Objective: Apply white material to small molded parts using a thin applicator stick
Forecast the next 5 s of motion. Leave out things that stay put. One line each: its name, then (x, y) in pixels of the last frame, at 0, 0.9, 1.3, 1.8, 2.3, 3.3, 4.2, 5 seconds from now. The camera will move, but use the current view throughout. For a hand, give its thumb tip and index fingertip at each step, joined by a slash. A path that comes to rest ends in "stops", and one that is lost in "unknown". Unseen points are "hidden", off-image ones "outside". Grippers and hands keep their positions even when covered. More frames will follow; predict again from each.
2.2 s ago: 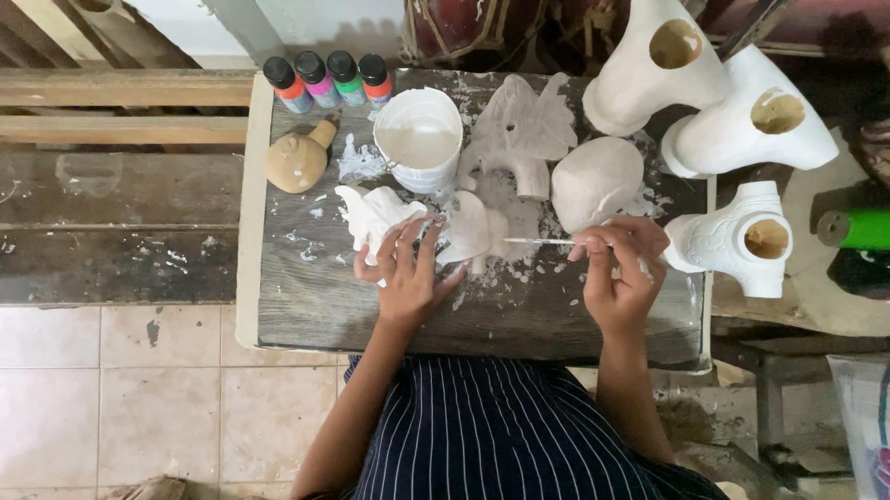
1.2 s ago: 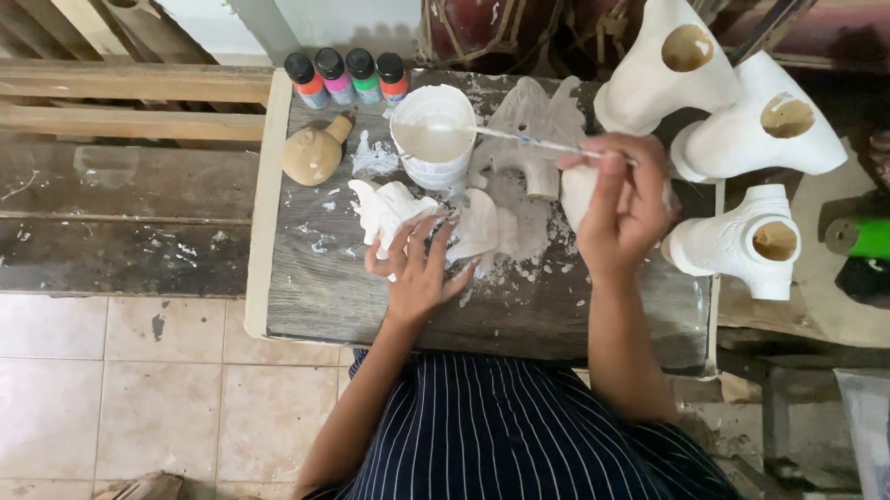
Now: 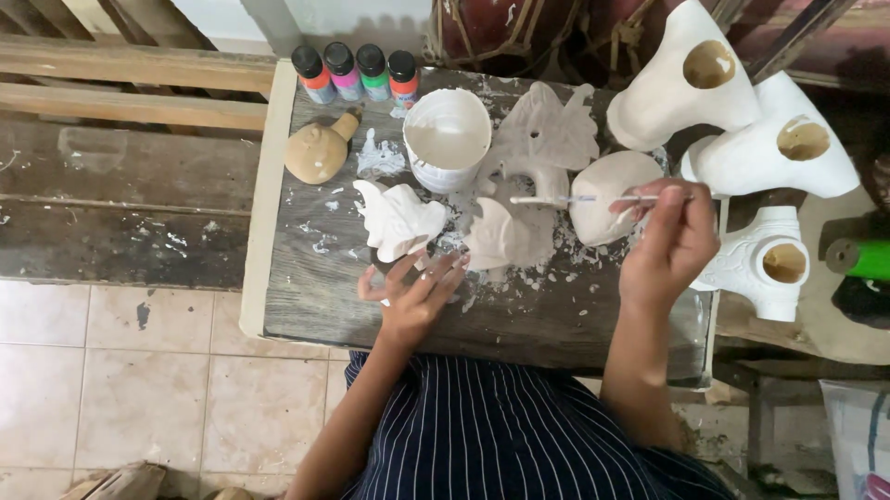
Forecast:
thin white applicator stick: (584, 199) (545, 208) (536, 216) (529, 216) (527, 216) (562, 218) (542, 209) (553, 250)
right hand: (674, 193)/(641, 198) (584, 199)/(567, 205) (570, 204)/(553, 211) (544, 202)/(538, 214) (545, 202)/(534, 214) (598, 201)/(577, 214) (577, 199)/(559, 207) (609, 244)/(581, 247)

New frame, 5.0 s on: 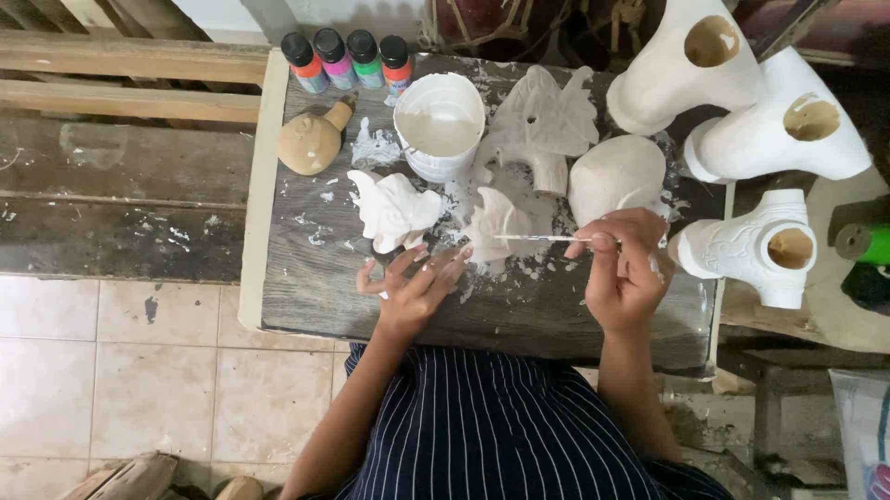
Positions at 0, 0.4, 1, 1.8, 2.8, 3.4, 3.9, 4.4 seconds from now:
thin white applicator stick: (548, 237) (550, 139) (450, 111) (534, 265) (566, 259) (531, 270) (537, 260) (515, 266)
left hand: (453, 260)/(465, 256) (455, 259)/(464, 254) (458, 248)/(448, 250) (459, 261)/(464, 267) stops
right hand: (605, 231)/(577, 234) (639, 154)/(609, 143) (459, 101)/(456, 104) (571, 262)/(554, 268) (619, 269)/(597, 269) (565, 274)/(551, 276) (569, 260)/(551, 262) (546, 271)/(532, 269)

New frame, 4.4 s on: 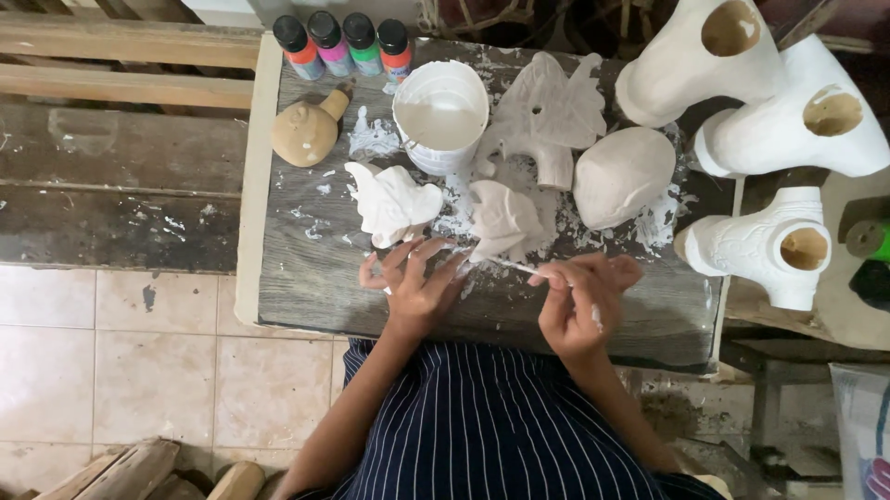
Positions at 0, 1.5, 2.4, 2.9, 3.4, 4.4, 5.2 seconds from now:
thin white applicator stick: (517, 265) (523, 250) (547, 252) (542, 255) (579, 251) (588, 251) (589, 257)
right hand: (550, 271)/(535, 268) (551, 250)/(538, 251) (587, 255)/(568, 259) (582, 255)/(563, 263) (630, 257)/(607, 262) (639, 259)/(617, 261) (651, 273)/(621, 270)

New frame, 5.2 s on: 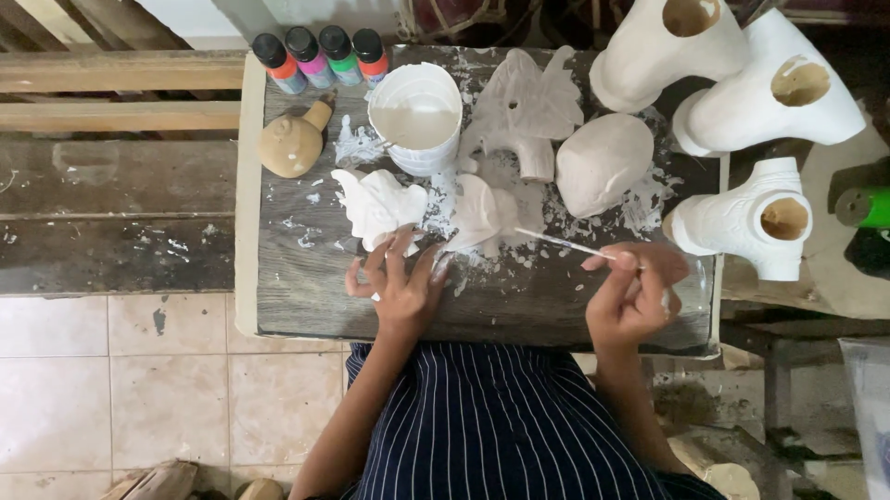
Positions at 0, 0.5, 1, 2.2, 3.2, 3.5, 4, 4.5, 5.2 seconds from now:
thin white applicator stick: (570, 244) (465, 90) (438, 107) (542, 244) (548, 251) (546, 251) (526, 257) (517, 256) (544, 251)
right hand: (631, 255)/(604, 256) (503, 64)/(490, 72) (462, 66)/(453, 85) (597, 240)/(573, 247) (607, 244)/(582, 253) (598, 246)/(574, 254) (565, 251)/(546, 256) (550, 256)/(536, 259) (587, 249)/(567, 252)

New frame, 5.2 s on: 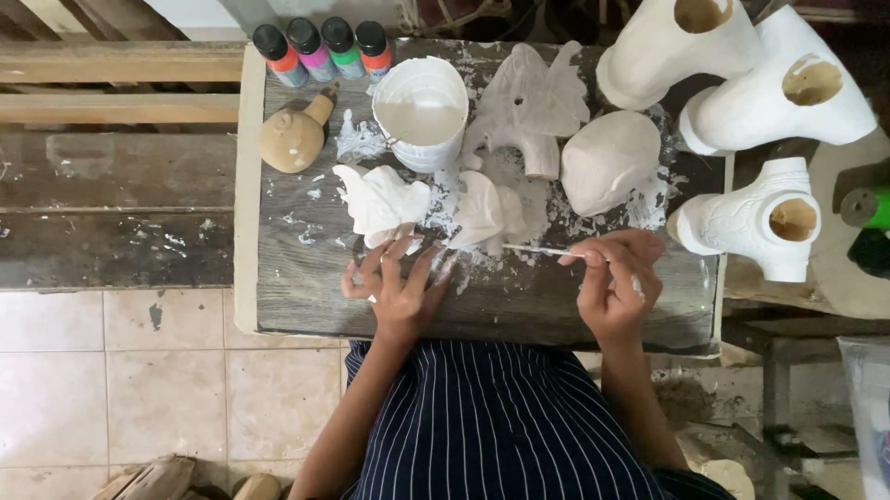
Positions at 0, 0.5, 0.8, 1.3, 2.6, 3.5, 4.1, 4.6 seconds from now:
right hand: (592, 248)/(571, 251) (590, 251)/(570, 250) (584, 252)/(568, 253) (603, 258)/(587, 255) (600, 247)/(582, 248) (587, 252)/(565, 258) (588, 254)/(570, 258) (613, 251)/(591, 249)

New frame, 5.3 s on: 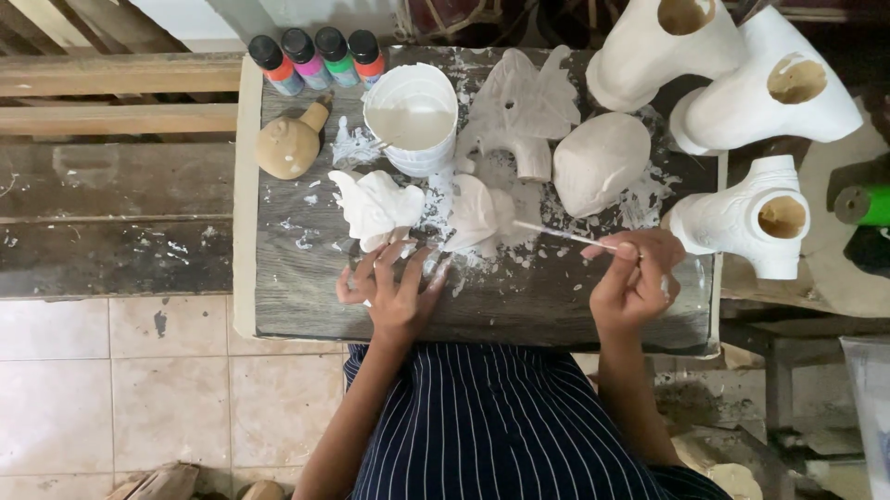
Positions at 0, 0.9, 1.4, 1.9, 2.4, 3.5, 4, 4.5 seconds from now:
thin white applicator stick: (569, 236) (564, 234) (567, 231) (561, 233) (542, 238) (539, 220) (550, 183) (429, 121)
right hand: (627, 242)/(605, 245) (615, 239)/(592, 242) (621, 242)/(599, 243) (619, 241)/(591, 242) (591, 238)/(569, 239) (586, 217)/(563, 222) (621, 209)/(593, 197) (493, 129)/(496, 99)

